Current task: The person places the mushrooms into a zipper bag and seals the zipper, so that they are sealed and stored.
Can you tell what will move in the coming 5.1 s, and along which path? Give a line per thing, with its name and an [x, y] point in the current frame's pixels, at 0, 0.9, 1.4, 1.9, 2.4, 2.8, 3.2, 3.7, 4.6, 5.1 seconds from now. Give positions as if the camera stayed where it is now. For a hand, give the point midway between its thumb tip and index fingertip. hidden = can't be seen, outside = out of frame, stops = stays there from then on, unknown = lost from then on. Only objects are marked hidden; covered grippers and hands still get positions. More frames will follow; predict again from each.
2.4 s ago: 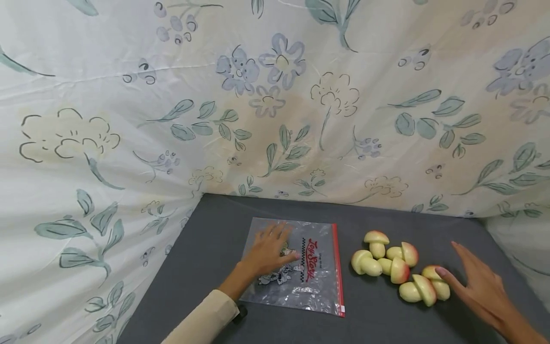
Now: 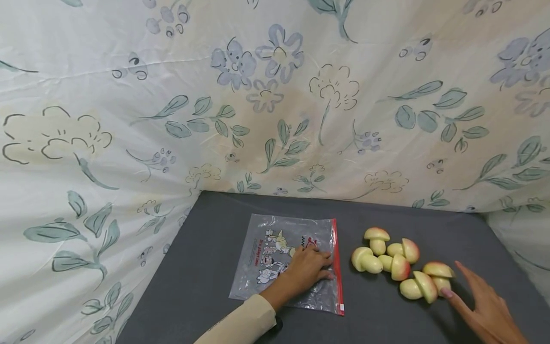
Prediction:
left hand: [336, 271] [335, 271] [335, 270] [336, 269] [333, 259] [332, 254] [329, 250] stops

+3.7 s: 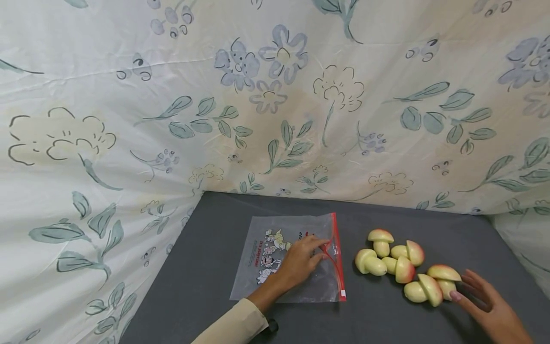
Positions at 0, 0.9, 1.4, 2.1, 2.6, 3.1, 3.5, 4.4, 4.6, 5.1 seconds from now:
red-capped yellow mushroom: [445, 280] [446, 280] [446, 281] [453, 281] [452, 275] [444, 270] [431, 266] [394, 259] [384, 260] [362, 265]
right hand: [466, 278] [458, 276] [456, 276] [465, 278] [463, 269] [453, 263] [439, 259] [403, 255] [392, 258] [370, 262]

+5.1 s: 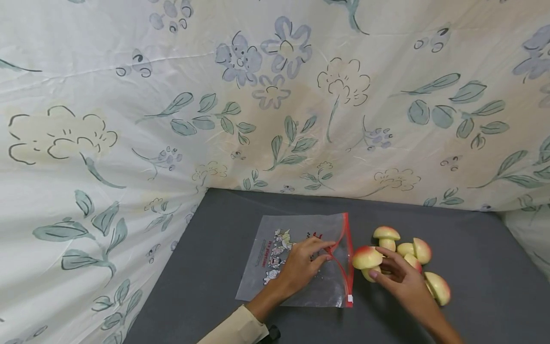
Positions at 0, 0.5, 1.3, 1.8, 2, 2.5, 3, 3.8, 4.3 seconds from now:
red-capped yellow mushroom: [368, 263] [357, 265] [317, 256] stops
right hand: [376, 260] [362, 261] [357, 261] [366, 266] [371, 268] [389, 271] [405, 275] [436, 273] [444, 276]

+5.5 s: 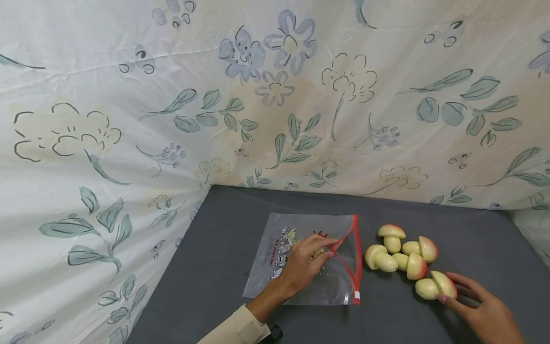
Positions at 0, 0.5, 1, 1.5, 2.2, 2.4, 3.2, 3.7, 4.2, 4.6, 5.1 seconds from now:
red-capped yellow mushroom: [436, 287] [433, 278] [422, 270] [409, 265] [388, 262] [382, 262] [363, 261] [356, 265] [336, 259] stops
right hand: [446, 283] [445, 274] [436, 266] [422, 263] [401, 260] [394, 260] [371, 260] [365, 260] [365, 262] [374, 264] [393, 266]

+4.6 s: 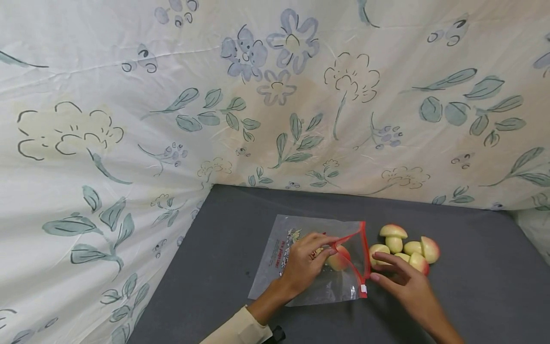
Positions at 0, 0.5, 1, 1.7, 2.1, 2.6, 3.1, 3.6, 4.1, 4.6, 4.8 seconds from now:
red-capped yellow mushroom: [423, 249] [423, 249] [423, 249] [423, 249] [423, 249] [423, 249] [423, 249] [422, 249] [423, 249] [431, 250] [436, 248]
right hand: [376, 264] [395, 266] [412, 265] [433, 262] [439, 258] [445, 253] [440, 253] [436, 248] [436, 246] [446, 249] [450, 248]

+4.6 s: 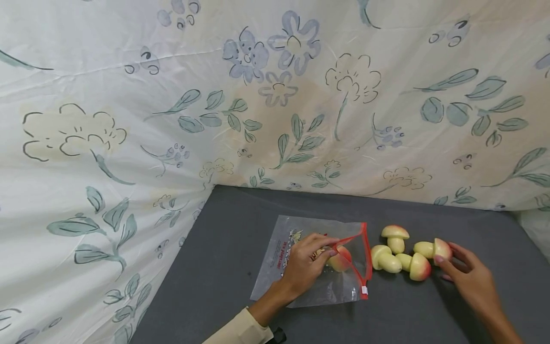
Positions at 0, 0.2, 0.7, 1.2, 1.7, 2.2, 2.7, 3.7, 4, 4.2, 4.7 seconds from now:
red-capped yellow mushroom: [433, 250] [438, 249] [434, 247] [422, 250] [406, 255] [391, 258] [376, 262] [351, 270] [342, 270] stops
right hand: [448, 250] [452, 249] [447, 247] [436, 248] [418, 253] [402, 257] [387, 261] [370, 266] stops

